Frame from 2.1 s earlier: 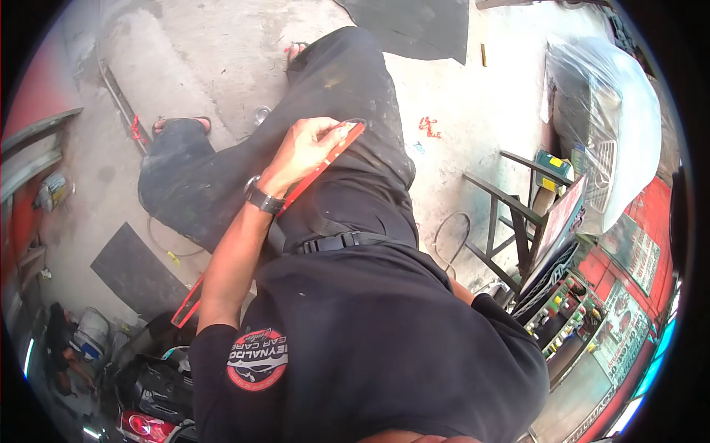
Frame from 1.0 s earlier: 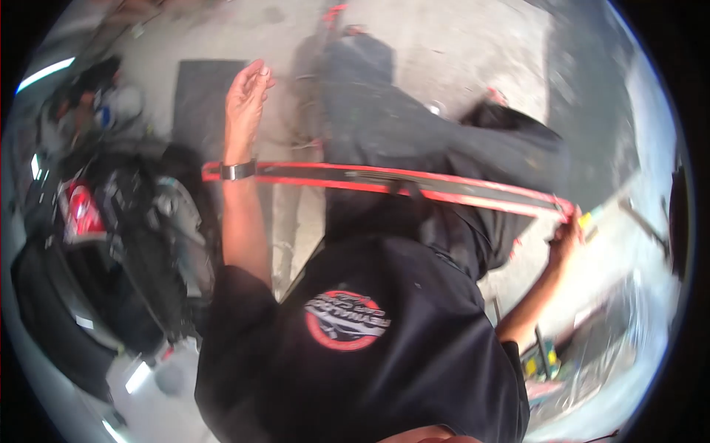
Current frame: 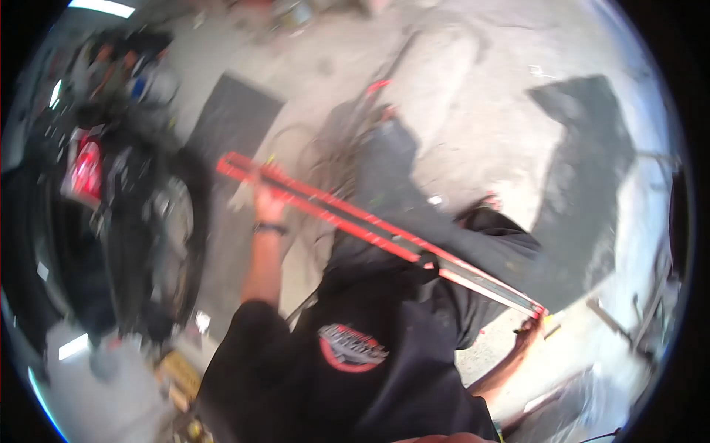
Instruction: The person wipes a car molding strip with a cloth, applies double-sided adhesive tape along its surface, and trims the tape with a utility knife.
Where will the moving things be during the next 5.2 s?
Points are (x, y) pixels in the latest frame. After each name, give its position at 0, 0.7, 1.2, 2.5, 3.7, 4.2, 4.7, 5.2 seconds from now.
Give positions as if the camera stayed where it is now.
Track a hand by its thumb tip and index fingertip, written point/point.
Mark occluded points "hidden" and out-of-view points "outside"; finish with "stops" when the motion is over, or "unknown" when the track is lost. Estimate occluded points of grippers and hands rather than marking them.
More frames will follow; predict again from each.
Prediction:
black molding strip with red tape: (377, 230) (446, 250) (457, 261) (461, 285) (513, 283) stops
yellow utility knife: (546, 321) (559, 282) (545, 275) (517, 298) (521, 299) (520, 303) stops
left hand: (251, 167)/(270, 169) (466, 227)/(470, 208) (516, 263)/(502, 267) (520, 274)/(508, 278) (526, 277)/(504, 282) (526, 279)/(505, 283) (526, 282)/(510, 283) (524, 282)/(516, 281)
right hand: (545, 312)/(536, 309) (552, 272)/(541, 279) (539, 264)/(532, 263) (519, 303)/(514, 301) (519, 305)/(524, 302) (516, 307)/(528, 297) stops

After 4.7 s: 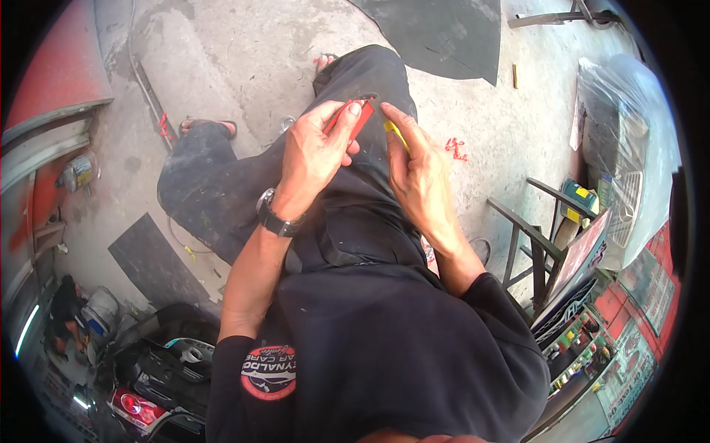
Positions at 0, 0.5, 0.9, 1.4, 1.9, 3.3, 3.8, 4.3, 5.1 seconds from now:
right hand: (392, 138)/(388, 109) (393, 136)/(388, 109) (393, 138)/(388, 111) (394, 139)/(389, 111) (392, 136)/(388, 108) (393, 147)/(388, 109) (394, 153)/(386, 111) stops

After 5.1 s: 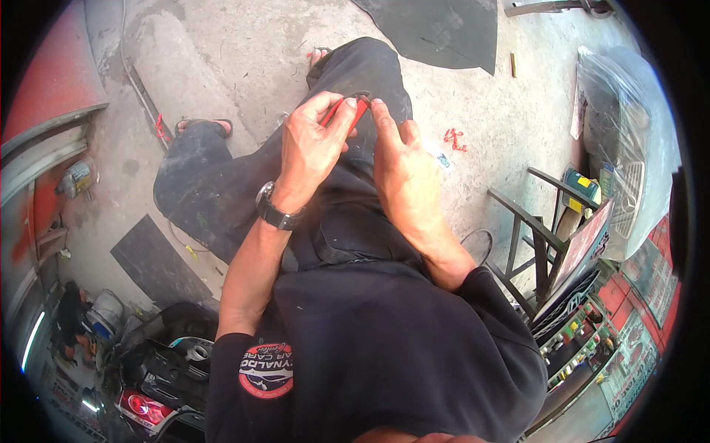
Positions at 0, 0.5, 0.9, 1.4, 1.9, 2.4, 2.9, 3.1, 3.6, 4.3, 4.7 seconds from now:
yellow utility knife: hidden (375, 122) (376, 122) (376, 123) (379, 127) (382, 131) (385, 135) (368, 109) (372, 107) (438, 113) (386, 128)
right hand: (385, 149)/(379, 104) (381, 143)/(375, 104) (381, 140)/(376, 102) (382, 140)/(377, 103) (384, 149)/(377, 105) (382, 154)/(370, 102) (380, 158)/(375, 112) (378, 148)/(379, 109) (363, 114)/(369, 104) (425, 107)/(431, 110) (393, 139)/(395, 134)

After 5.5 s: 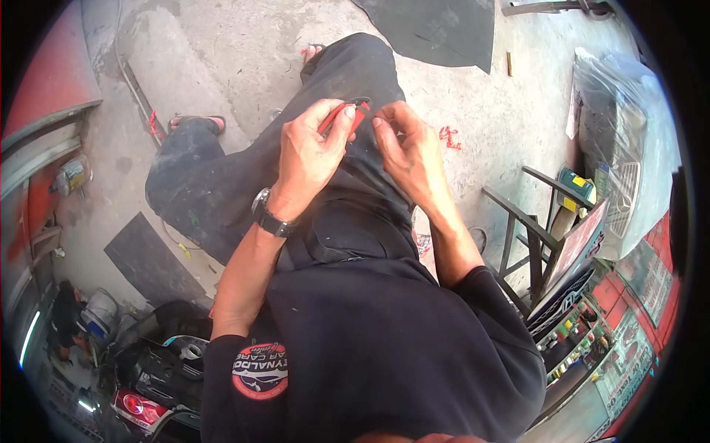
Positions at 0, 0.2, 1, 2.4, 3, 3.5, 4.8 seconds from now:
yellow utility knife: (374, 116) (374, 117) (373, 118) (371, 119) (374, 120) (386, 131) (384, 126)
right hand: (379, 123)/(380, 123) (378, 124)/(379, 125) (379, 139)/(378, 119) (376, 127)/(378, 121) (377, 130)/(379, 124) (375, 127)/(377, 121) (382, 134)/(384, 123)

